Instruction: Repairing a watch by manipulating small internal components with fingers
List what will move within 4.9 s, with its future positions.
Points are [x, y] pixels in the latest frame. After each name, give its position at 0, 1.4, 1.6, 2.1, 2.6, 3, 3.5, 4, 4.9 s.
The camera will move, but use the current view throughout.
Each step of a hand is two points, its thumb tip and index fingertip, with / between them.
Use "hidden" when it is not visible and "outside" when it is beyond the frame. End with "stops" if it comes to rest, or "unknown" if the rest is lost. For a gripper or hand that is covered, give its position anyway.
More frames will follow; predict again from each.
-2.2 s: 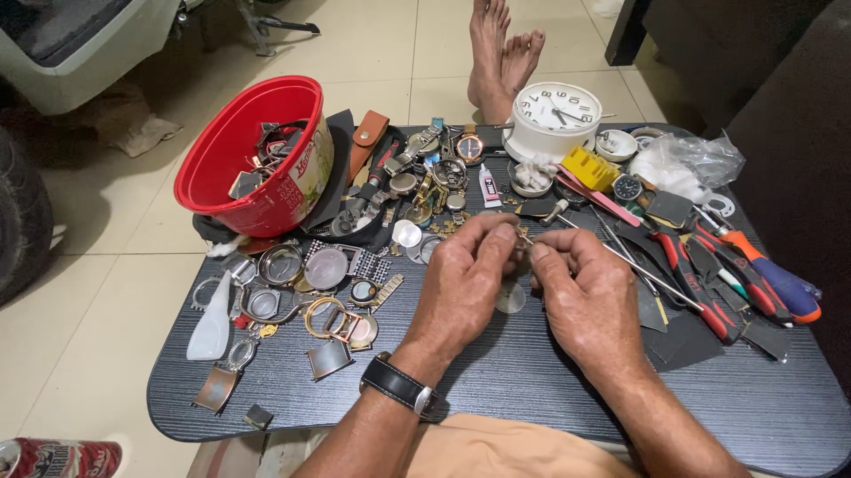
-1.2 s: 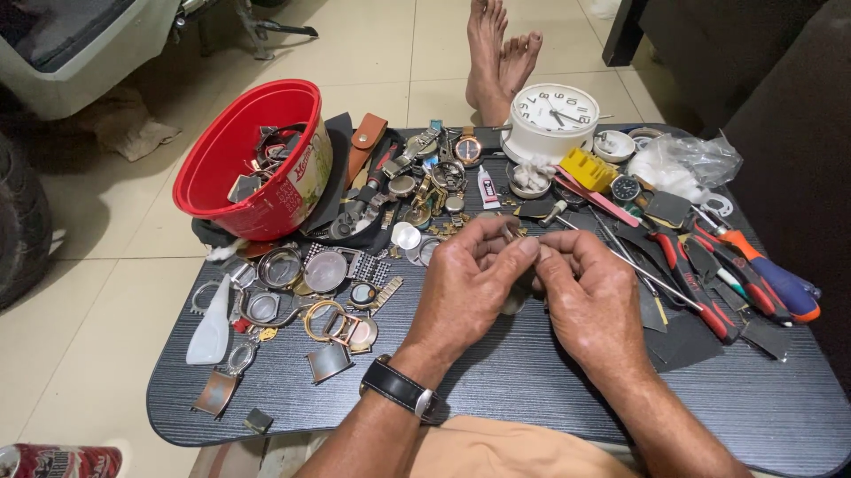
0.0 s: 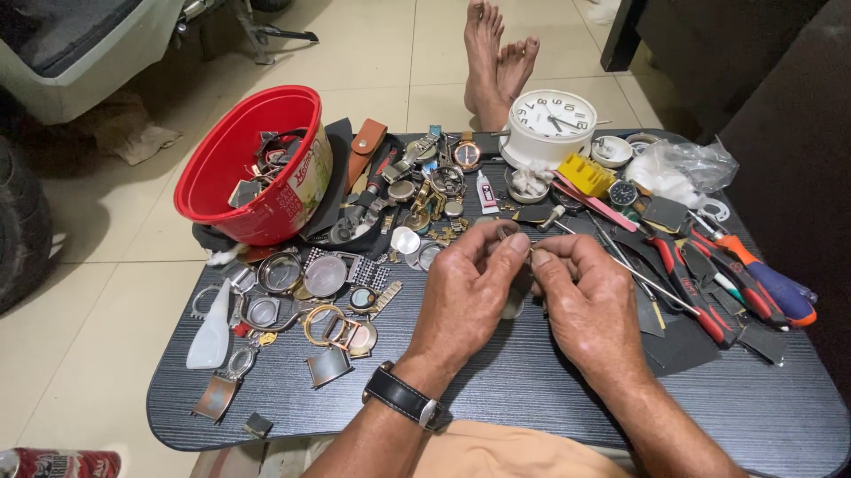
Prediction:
left hand: [519, 238]/[515, 231] [502, 227]/[522, 254] [486, 220]/[513, 239] [499, 229]/[506, 219] [508, 229]/[514, 227] [511, 234]/[505, 224] [499, 225]/[496, 215] [523, 239]/[509, 227] [520, 239]/[509, 230]

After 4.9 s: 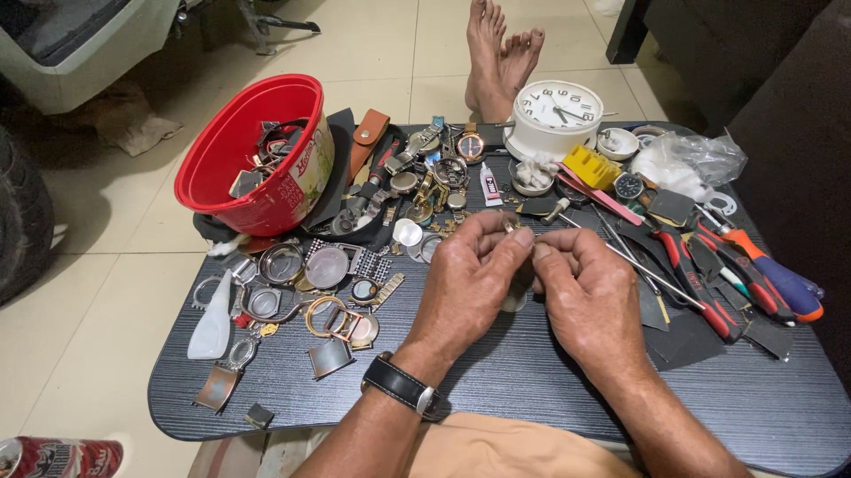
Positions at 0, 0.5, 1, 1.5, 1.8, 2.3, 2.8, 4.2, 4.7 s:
left hand: [524, 234]/[513, 225] [513, 228]/[507, 219] [526, 236]/[519, 224] [530, 240]/[506, 222] [523, 225]/[516, 229] [508, 217]/[519, 231] [520, 231]/[509, 218] [532, 248]/[508, 218] [525, 234]/[503, 219]

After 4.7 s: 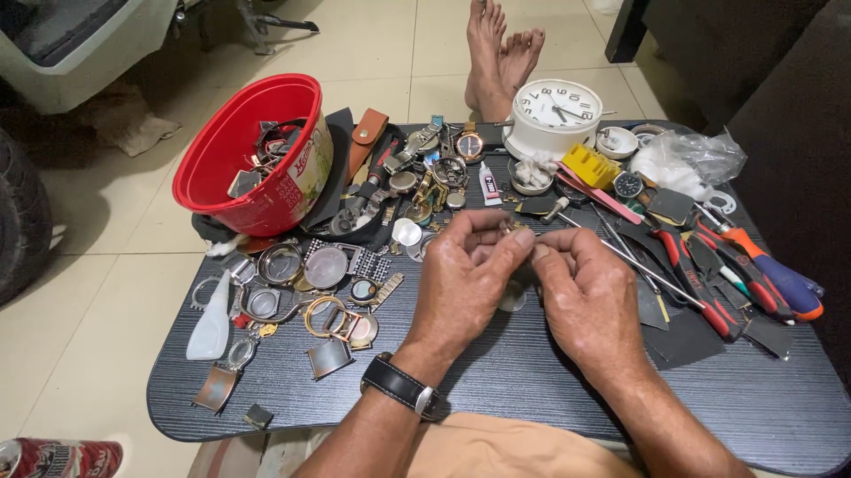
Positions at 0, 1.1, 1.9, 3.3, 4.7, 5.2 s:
left hand: [524, 233]/[503, 218] [507, 217]/[511, 222] [518, 232]/[508, 225] [526, 242]/[515, 219] stops

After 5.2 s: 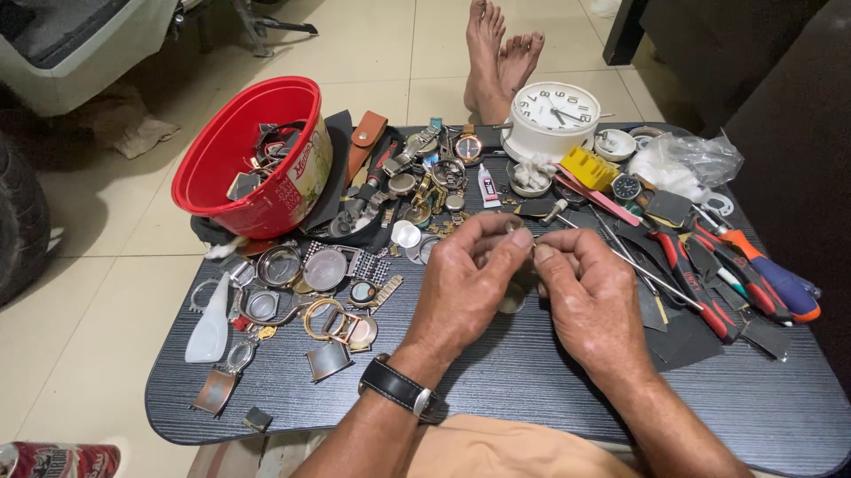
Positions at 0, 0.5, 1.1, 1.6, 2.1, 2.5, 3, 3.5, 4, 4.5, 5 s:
left hand: [526, 237]/[515, 225] [520, 235]/[518, 226] [536, 246]/[510, 223] [523, 235]/[516, 230] [507, 223]/[519, 244] [505, 221]/[505, 213] [504, 224]/[506, 223] [504, 219]/[513, 239] [511, 228]/[504, 222] [507, 224]/[509, 230] [507, 223]/[519, 245]

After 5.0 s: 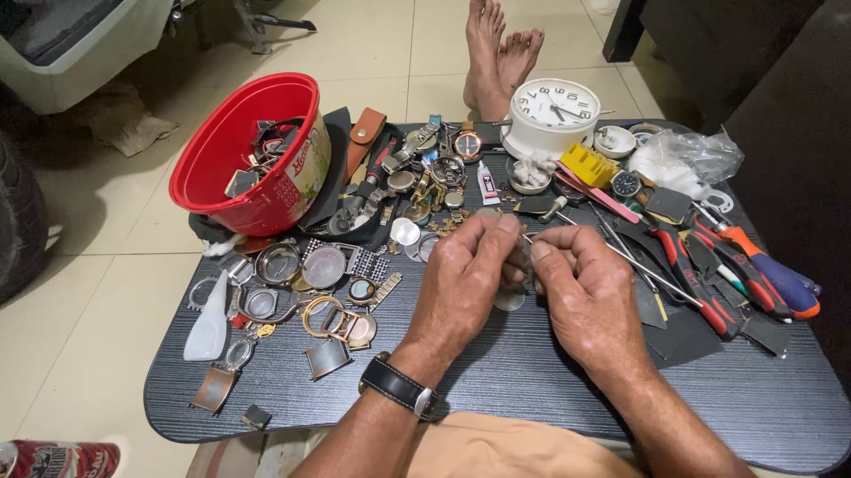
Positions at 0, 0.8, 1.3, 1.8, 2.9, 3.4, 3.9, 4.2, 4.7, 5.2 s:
left hand: [506, 221]/[518, 242] [507, 224]/[513, 233] [504, 223]/[502, 212] [536, 243]/[510, 224] [530, 236]/[494, 209] [528, 240]/[510, 225] [527, 236]/[506, 218] [525, 228]/[515, 238] [524, 223]/[515, 236] [517, 232]/[505, 211]

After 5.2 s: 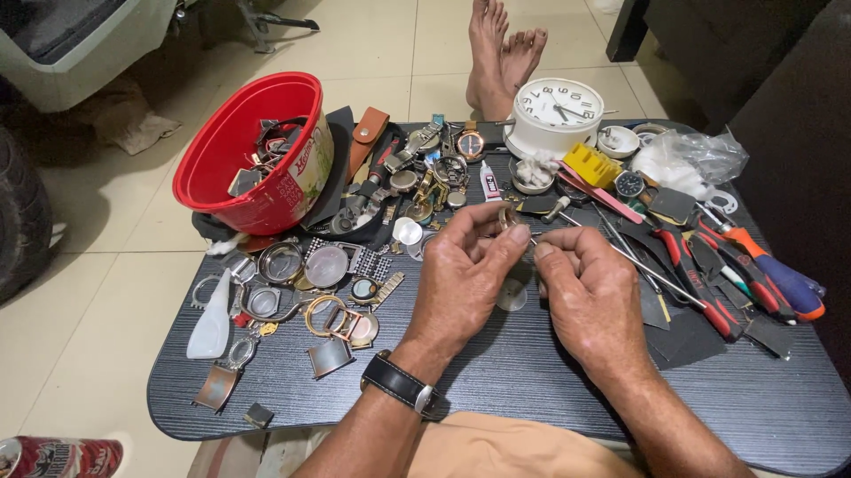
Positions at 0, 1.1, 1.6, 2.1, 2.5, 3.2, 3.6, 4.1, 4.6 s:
left hand: [518, 231]/[506, 210] [532, 243]/[507, 208] stops

